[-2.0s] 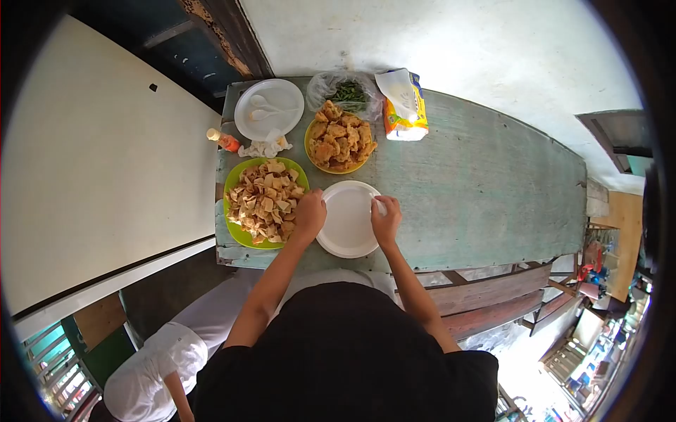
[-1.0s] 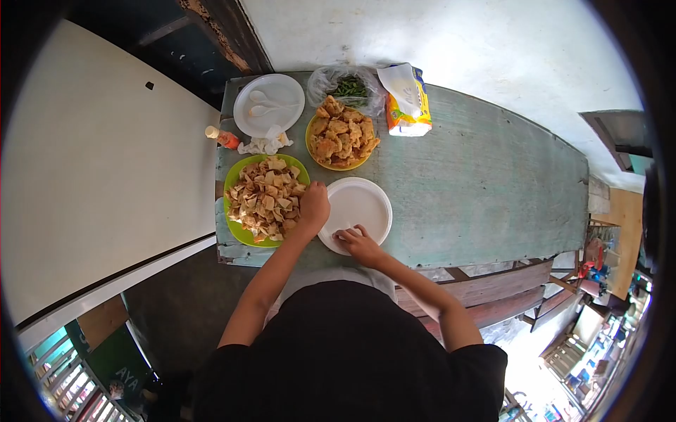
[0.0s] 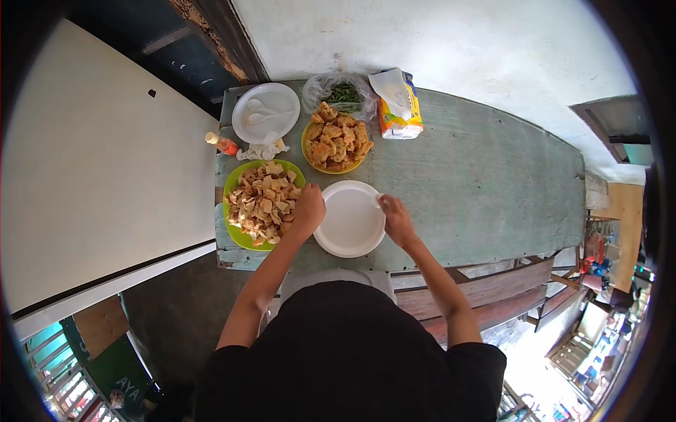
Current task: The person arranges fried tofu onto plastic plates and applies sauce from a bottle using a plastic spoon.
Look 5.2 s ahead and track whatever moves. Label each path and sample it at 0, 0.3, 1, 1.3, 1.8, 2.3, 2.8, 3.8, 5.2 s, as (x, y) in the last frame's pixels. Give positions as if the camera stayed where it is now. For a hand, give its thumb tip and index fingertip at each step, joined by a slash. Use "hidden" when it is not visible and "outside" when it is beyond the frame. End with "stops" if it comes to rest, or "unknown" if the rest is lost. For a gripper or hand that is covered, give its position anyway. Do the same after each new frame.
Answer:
white plastic plate: (350, 218) (351, 218) (347, 212) (350, 212) (336, 199) (350, 193) (351, 179) (366, 191) (363, 205)
crumpled white tissue: (381, 200) (392, 198) (355, 186) (333, 198) (362, 224) (407, 231) (396, 222) hidden (380, 218)
left hand: (319, 197)/(316, 192) (328, 197)/(321, 192) (319, 224)/(319, 194) (316, 222)/(316, 196) (305, 217)/(301, 166) (313, 212)/(302, 163) (309, 194)/(313, 183) (322, 201)/(341, 196) (349, 208)/(357, 209)
right hand: (388, 213)/(379, 199) (398, 210)/(396, 193) (352, 201)/(345, 182) (331, 226)/(318, 213) (367, 230)/(360, 221) (418, 206)/(401, 211) (384, 221)/(392, 211) (331, 224)/(335, 188) (361, 214)/(358, 207)

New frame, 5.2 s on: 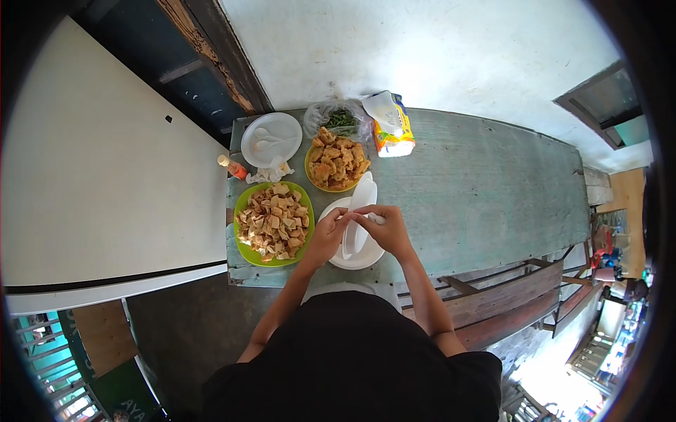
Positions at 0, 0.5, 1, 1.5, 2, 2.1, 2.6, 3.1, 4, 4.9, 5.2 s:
white plastic plate: (360, 211) (361, 215) (368, 208) (367, 214) (352, 202) (353, 199) (341, 198) (350, 204) (354, 209) (359, 224) (370, 227)
crumpled white tissue: (375, 218) (394, 211) (358, 241) (359, 228) (348, 216) (345, 228) (357, 226) (400, 184) (367, 186) (367, 177) (340, 198)
left hand: (346, 213)/(355, 215) (341, 212)/(350, 211) (325, 212)/(338, 209) (333, 209)/(344, 204) (310, 205)/(327, 197) (306, 205)/(326, 197) (294, 204)/(314, 194) (309, 211)/(319, 198) (339, 247)/(338, 207) (327, 228)/(339, 195) (349, 241)/(349, 208)
right hand: (357, 216)/(355, 211) (383, 195)/(380, 195) (346, 244)/(339, 225) (363, 244)/(354, 236) (356, 242)/(335, 230) (353, 254)/(330, 245) (361, 249)/(340, 235) (409, 187)/(404, 177) (361, 180)/(355, 168) (378, 176)/(372, 171) (345, 205)/(340, 196)

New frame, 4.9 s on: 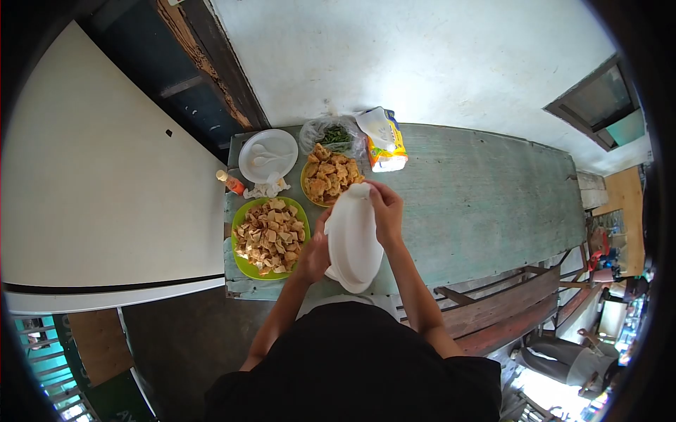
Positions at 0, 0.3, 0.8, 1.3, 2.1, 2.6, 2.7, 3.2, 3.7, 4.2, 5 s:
white plastic plate: (353, 236) (363, 239) (363, 229) (358, 234) (347, 229) (357, 242) (359, 237) (350, 221) (335, 210) (343, 217) (354, 198)
crumpled white tissue: (360, 191) (334, 211) (335, 211) (372, 195) (361, 183) (347, 196) (332, 209) (360, 178) (357, 209) (373, 192) (403, 231)
left hand: (322, 239)/(334, 209) (343, 252)/(343, 221) (345, 264)/(338, 226) (349, 273)/(343, 233) (333, 267)/(331, 223) (327, 238)/(341, 214) (333, 240)/(338, 214) (333, 254)/(330, 217) (312, 225)/(323, 210) (315, 232)/(333, 222) (342, 243)/(365, 235)
right hand: (370, 190)/(365, 185) (338, 217)/(334, 209) (343, 228)/(337, 220) (380, 197)/(376, 197) (362, 189)/(356, 185) (362, 197)/(356, 195) (342, 212)/(337, 209) (361, 184)/(356, 180) (362, 215)/(360, 203) (369, 194)/(369, 181) (421, 206)/(398, 207)

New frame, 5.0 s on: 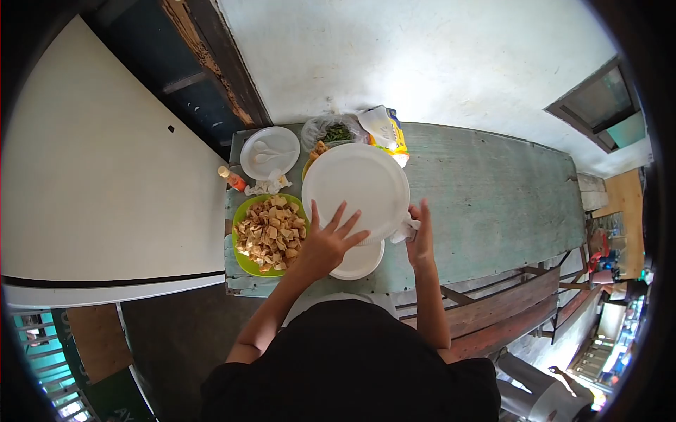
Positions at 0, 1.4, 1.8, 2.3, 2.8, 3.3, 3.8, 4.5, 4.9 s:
white plastic plate: (356, 194) (359, 216) (351, 211) (359, 215) (346, 218) (354, 215) (350, 218) (333, 214) (348, 216)
crumpled white tissue: (405, 228) (353, 183) (375, 232) (377, 216) (379, 200) (377, 206) (364, 221) (345, 241) (349, 248)
left hand: (344, 239)/(367, 231) (333, 253)/(335, 226) (325, 251)/(327, 220) (321, 219)/(335, 216) (311, 219)/(324, 211) (317, 223)/(328, 214) (284, 207)/(299, 185) (315, 233)/(324, 217) (318, 233)/(333, 216)
right hand: (423, 203)/(400, 203) (358, 195)/(349, 182) (374, 229)/(374, 224) (330, 225)/(326, 215) (381, 206)/(379, 198) (368, 202)/(367, 192) (352, 235)/(345, 227) (349, 224)/(349, 222) (367, 217)/(367, 217)

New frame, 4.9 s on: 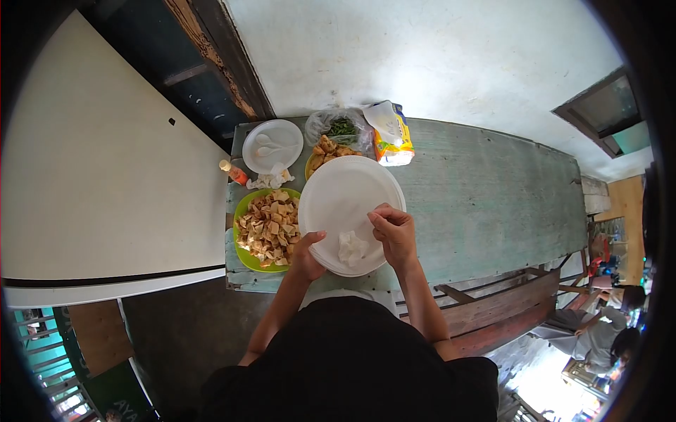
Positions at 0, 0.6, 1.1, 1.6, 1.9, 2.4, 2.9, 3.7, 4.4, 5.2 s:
white plastic plate: (352, 215) (356, 216) (341, 206) (346, 207) (338, 205) (338, 208) (337, 210) (342, 202) (365, 216) (216, 203)
crumpled white tissue: (352, 248) (354, 249) (342, 237) (346, 239) (340, 238) (336, 241) (337, 242) (366, 172) (377, 196) (383, 230)
left hand: (320, 232)/(336, 214) (321, 234)/(339, 215) (311, 223)/(327, 206) (319, 221)/(334, 206) (311, 218)/(326, 203) (312, 221)/(326, 206) (312, 223)/(325, 209) (322, 229)/(331, 215) (341, 231)/(351, 222) (189, 236)/(199, 217)
right hand: (371, 217)/(371, 217) (371, 218)/(372, 219) (353, 241)/(352, 236) (342, 239)/(347, 231) (348, 241)/(352, 234) (348, 242)/(345, 238) (349, 244)/(345, 237) (364, 174)/(360, 163) (369, 187)/(367, 176) (384, 229)/(383, 224)

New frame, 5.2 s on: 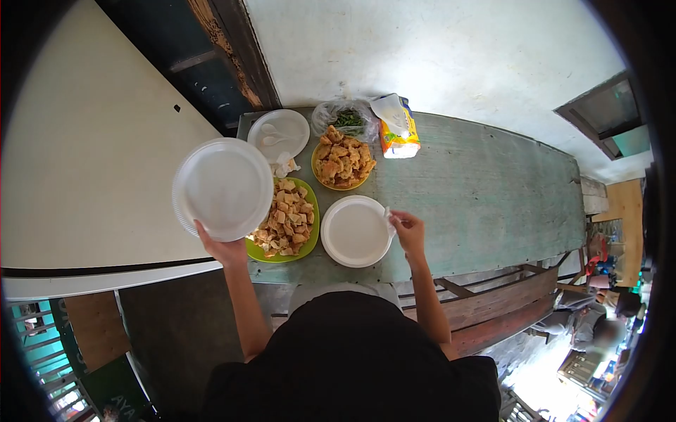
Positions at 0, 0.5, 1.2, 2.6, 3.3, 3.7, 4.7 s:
white plastic plate: (223, 190) (223, 209) (299, 196) (422, 211) stops
crumpled white tissue: (390, 220) (333, 200) hidden (326, 203) stops
left hand: (195, 222)/(205, 203) (196, 236)/(204, 219) (264, 212)/(273, 203) (384, 229)/(384, 225) (358, 202)/(367, 209) (312, 163)/(315, 166) (288, 142)/(289, 149)
right hand: (391, 219)/(391, 214) (337, 198)/(338, 195) (368, 210)/(353, 217) (447, 219)/(443, 233) (441, 204)/(443, 202) (428, 183)/(429, 177) (404, 175)/(404, 173)

